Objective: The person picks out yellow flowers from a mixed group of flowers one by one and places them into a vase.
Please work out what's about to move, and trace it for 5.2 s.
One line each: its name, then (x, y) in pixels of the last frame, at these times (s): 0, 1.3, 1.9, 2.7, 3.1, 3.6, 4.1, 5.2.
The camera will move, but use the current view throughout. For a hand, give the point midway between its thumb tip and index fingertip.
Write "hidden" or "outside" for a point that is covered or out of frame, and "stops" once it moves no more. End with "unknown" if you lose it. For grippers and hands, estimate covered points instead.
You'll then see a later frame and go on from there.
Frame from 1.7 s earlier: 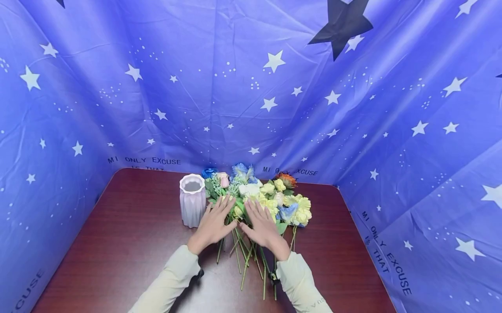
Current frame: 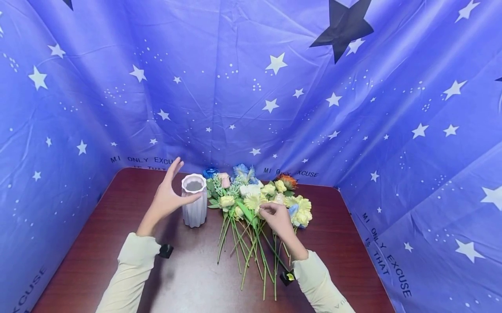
left hand: (195, 177) (192, 202) (192, 202) (192, 202) (191, 202) (194, 202) stops
right hand: (266, 209) (254, 227) (252, 227) (252, 226) (253, 225) (253, 223) (255, 222) (256, 218)

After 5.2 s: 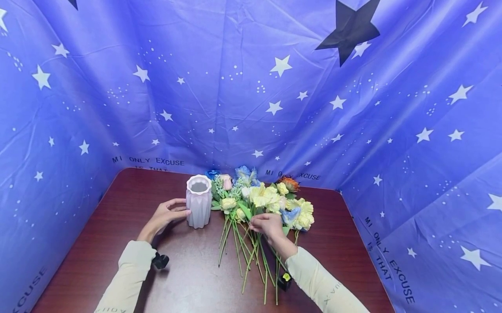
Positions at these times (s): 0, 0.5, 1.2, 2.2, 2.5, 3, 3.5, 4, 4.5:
large ruffled yellow flower: (266, 197) (269, 186) (272, 158) (249, 135) (236, 136) (221, 143) (207, 151) (198, 156) (191, 158)
right hand: (258, 220) (262, 209) (265, 179) (238, 154) (227, 155) (215, 165) (206, 175) (201, 182) (197, 182)

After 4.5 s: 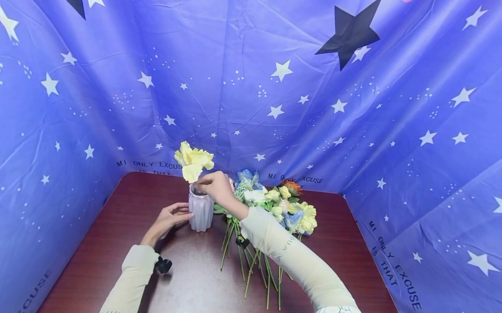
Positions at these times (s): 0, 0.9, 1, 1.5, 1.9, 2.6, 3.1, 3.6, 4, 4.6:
large ruffled yellow flower: (193, 162) (184, 168) (183, 169) (181, 174) (181, 174) (185, 180) (189, 181) (192, 181) (199, 183) (200, 183)
right hand: (200, 185) (197, 189) (197, 190) (199, 190) (200, 192) (210, 189) (212, 188) (218, 177) (224, 175) (237, 170)

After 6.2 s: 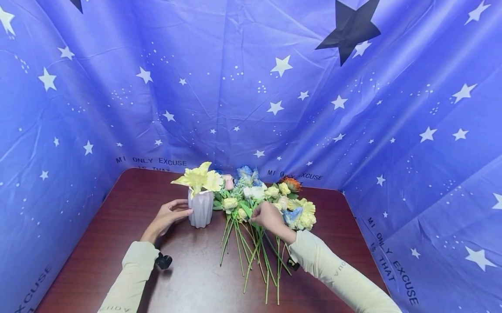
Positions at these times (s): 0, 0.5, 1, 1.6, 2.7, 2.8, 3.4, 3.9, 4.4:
yellow rose stem with two blooms: (237, 211) (237, 211) (237, 211) (237, 211) (236, 212) (237, 211) (237, 208) (238, 204) (240, 198)
right hand: (257, 223) (256, 235) (257, 239) (257, 239) (256, 241) (257, 241) (258, 237) (256, 233) (256, 228)

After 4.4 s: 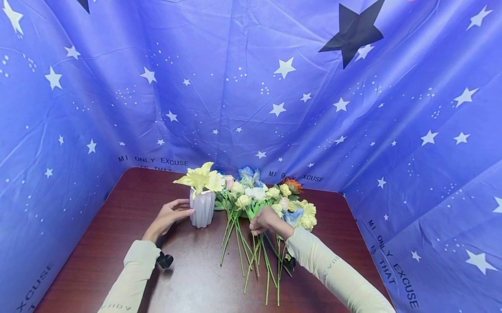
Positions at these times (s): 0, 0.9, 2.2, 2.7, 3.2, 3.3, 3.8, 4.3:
yellow rose stem with two blooms: (242, 198) (245, 198) (248, 174) (267, 140) (279, 128) (281, 127) (276, 125) (263, 129)
right hand: (257, 229) (259, 229) (268, 201) (276, 172) (279, 161) (278, 160) (266, 156) (250, 158)

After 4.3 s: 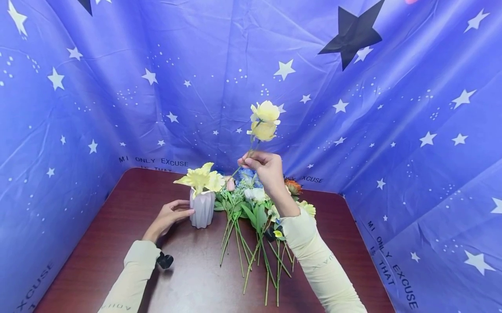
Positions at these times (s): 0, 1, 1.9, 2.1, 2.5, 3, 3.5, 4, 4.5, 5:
yellow rose stem with two blooms: (263, 130) (243, 140) (212, 153) (208, 157) (200, 162) (192, 172) (198, 164) (200, 164) (200, 157) (204, 157)
right hand: (250, 158) (232, 166) (217, 178) (215, 180) (212, 183) (211, 185) (210, 181) stops

